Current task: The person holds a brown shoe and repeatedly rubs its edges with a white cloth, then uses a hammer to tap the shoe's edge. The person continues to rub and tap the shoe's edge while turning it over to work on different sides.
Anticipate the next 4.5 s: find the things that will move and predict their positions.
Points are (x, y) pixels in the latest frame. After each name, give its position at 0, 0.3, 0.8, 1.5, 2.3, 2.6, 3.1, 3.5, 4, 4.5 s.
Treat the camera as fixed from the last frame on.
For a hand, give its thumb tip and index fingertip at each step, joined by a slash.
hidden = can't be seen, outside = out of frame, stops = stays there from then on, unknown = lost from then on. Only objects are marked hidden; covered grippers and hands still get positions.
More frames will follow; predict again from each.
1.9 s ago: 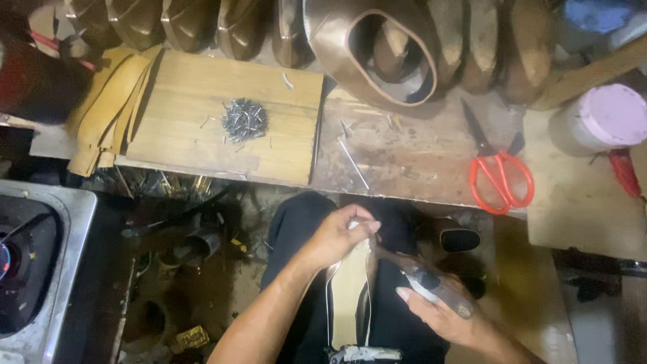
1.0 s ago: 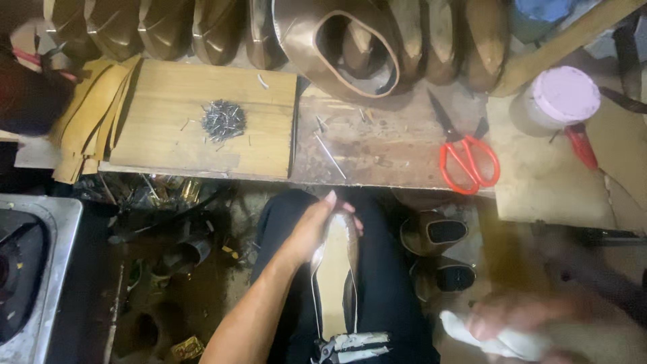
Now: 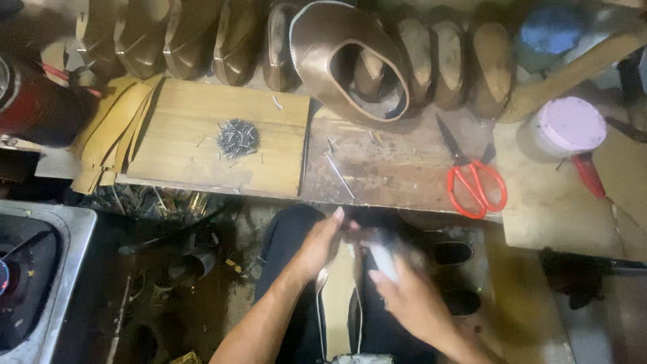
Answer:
brown shoe on a last: (340, 295) (340, 293) (339, 296) (340, 299) (340, 308) (338, 310) (336, 307) (335, 304) (329, 309) (313, 328)
hammer with white-wrapped handle: (386, 260) (522, 312) (405, 271) (479, 317) (480, 353) (430, 293) (470, 289) (427, 269) (437, 277) (427, 325)
left hand: (351, 190)/(376, 218) (344, 185)/(379, 216) (342, 185)/(376, 215) (342, 200)/(370, 225) (350, 211)/(371, 231) (348, 211)/(368, 232) (348, 204)/(370, 227) (344, 201)/(370, 222) (318, 222)/(348, 240) (284, 267)/(314, 284)
right hand: (381, 271)/(382, 248) (463, 318)/(445, 299) (386, 278)/(384, 259) (432, 326)/(427, 291) (438, 358)/(436, 311) (409, 316)/(409, 290) (436, 307)/(434, 272) (407, 289)/(406, 268) (428, 311)/(420, 280) (388, 325)/(384, 292)

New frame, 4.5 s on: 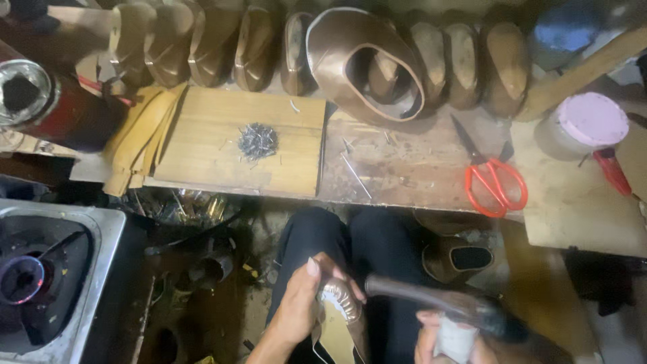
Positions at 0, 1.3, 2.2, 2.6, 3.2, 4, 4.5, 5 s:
brown shoe on a last: (341, 326) (317, 320) (353, 303) (353, 286) (353, 289) (351, 302) (350, 322) outside
hammer with white-wrapped handle: (455, 326) (414, 321) (427, 175) (433, 192) stops
left hand: (310, 263)/(340, 282) (276, 259)/(310, 276) (353, 217)/(360, 228) (344, 205)/(364, 217) (338, 207)/(362, 218) (344, 221)/(363, 223) (337, 244)/(352, 234) (293, 278)/(320, 244)
right hand: (415, 325)/(409, 292) (376, 328)/(373, 292) (434, 201)/(436, 177) (366, 231)/(366, 221) (367, 233)/(367, 224) (363, 240)/(362, 230) outside/(374, 361) outside/(408, 345)

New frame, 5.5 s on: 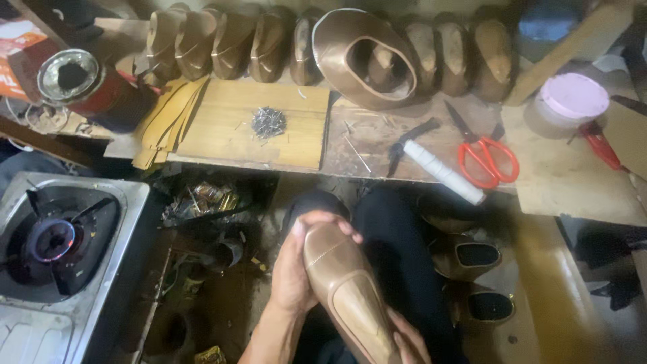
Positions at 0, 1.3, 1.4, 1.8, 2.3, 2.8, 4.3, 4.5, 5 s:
brown shoe on a last: (349, 293) (363, 302) (363, 299) (364, 296) (366, 301) (350, 292) (371, 300) (352, 289) (345, 284)
metal pincers with white-wrapped handles: hidden hidden hidden hidden hidden (386, 363) (416, 281) (399, 270) (374, 188)
left hand: (297, 221)/(333, 217) (343, 313)/(353, 239) (352, 297)/(358, 232) (360, 264)/(359, 227) (358, 250)/(361, 230) (350, 256)/(339, 218) (379, 280)/(369, 226) (353, 250)/(342, 211) (352, 239)/(338, 199)
right hand: (379, 324)/(376, 281) (381, 284)/(368, 241) (374, 276)/(367, 239) (381, 259)/(381, 244) (375, 251)/(376, 243) (389, 361)/(389, 336) (415, 296)/(407, 280) (398, 279)/(396, 271) (375, 196)/(376, 194)

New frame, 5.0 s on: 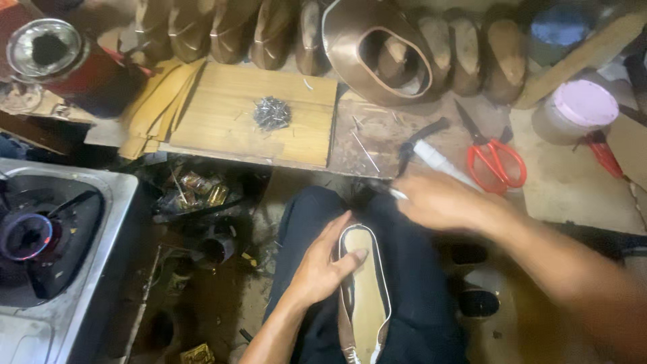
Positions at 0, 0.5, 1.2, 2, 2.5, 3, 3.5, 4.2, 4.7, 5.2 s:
brown shoe on a last: (363, 293) (345, 288) (400, 309) (403, 310) (378, 307) (368, 308) (388, 318) (383, 319) (401, 319) (380, 316)
metal pincers with white-wrapped handles: (392, 192) (338, 142) (445, 321) (449, 297) (404, 284) (408, 311) (421, 304) (412, 305) (430, 308) (404, 302)
left hand: (372, 246)/(354, 202) (351, 242)/(331, 198) (404, 309)/(392, 248) (411, 296)/(397, 243) (385, 277)/(376, 232) (361, 271)/(361, 240) (381, 283)/(384, 252) (371, 283)/(378, 243) (397, 307)/(395, 247) (379, 286)/(381, 248)
right hand: (393, 201)/(393, 198) (329, 148)/(331, 140) (455, 334)/(439, 333) (448, 313)/(423, 293) (392, 288)/(396, 274) (410, 314)/(392, 312) (419, 309)/(414, 321) (411, 314)/(393, 300) (442, 335)/(419, 298) (407, 318)/(403, 290)

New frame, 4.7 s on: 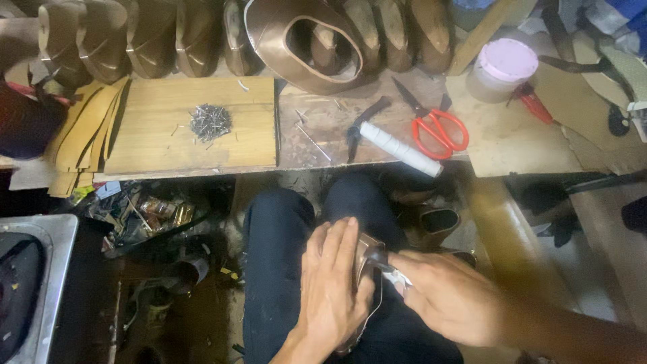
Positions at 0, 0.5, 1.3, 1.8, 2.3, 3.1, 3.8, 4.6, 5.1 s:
brown shoe on a last: (367, 288) (344, 290) (342, 290) (337, 279) (335, 267) (327, 266) stops
metal pincers with white-wrapped handles: (392, 272) (370, 272) (396, 275) (365, 259) (397, 218) (343, 222) stops
left hand: (363, 278)/(349, 220) (338, 261)/(336, 225) (318, 227)/(336, 243) (315, 196)/(335, 215) (307, 189)/(330, 208) (300, 200)/(320, 217) stops
right hand: (406, 294)/(381, 264) (375, 287)/(367, 261) (394, 283)/(396, 298) (359, 262)/(359, 272) (389, 216)/(381, 204) (346, 226)/(343, 216) stops

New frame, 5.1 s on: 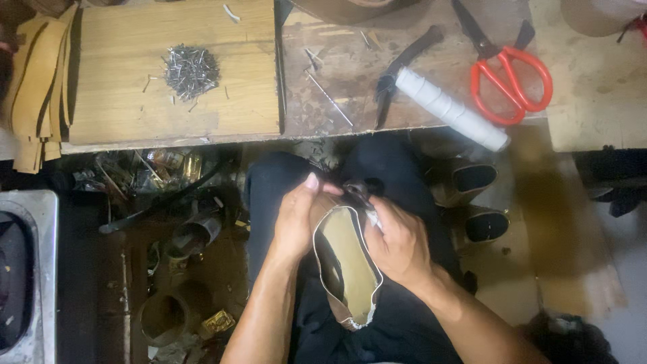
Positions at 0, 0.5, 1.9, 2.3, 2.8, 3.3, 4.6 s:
brown shoe on a last: (346, 261) (346, 262) (347, 261) (347, 262) (348, 262) (346, 262) (369, 285)
metal pincers with white-wrapped handles: (366, 206) (367, 209) (365, 209) (365, 210) (366, 211) (365, 212) (377, 219)
right hand: (371, 217)/(367, 199) (370, 217)/(367, 200) (368, 217)/(365, 200) (368, 217)/(366, 200) (368, 217)/(365, 201) (365, 217)/(362, 199) (394, 248)/(366, 217)

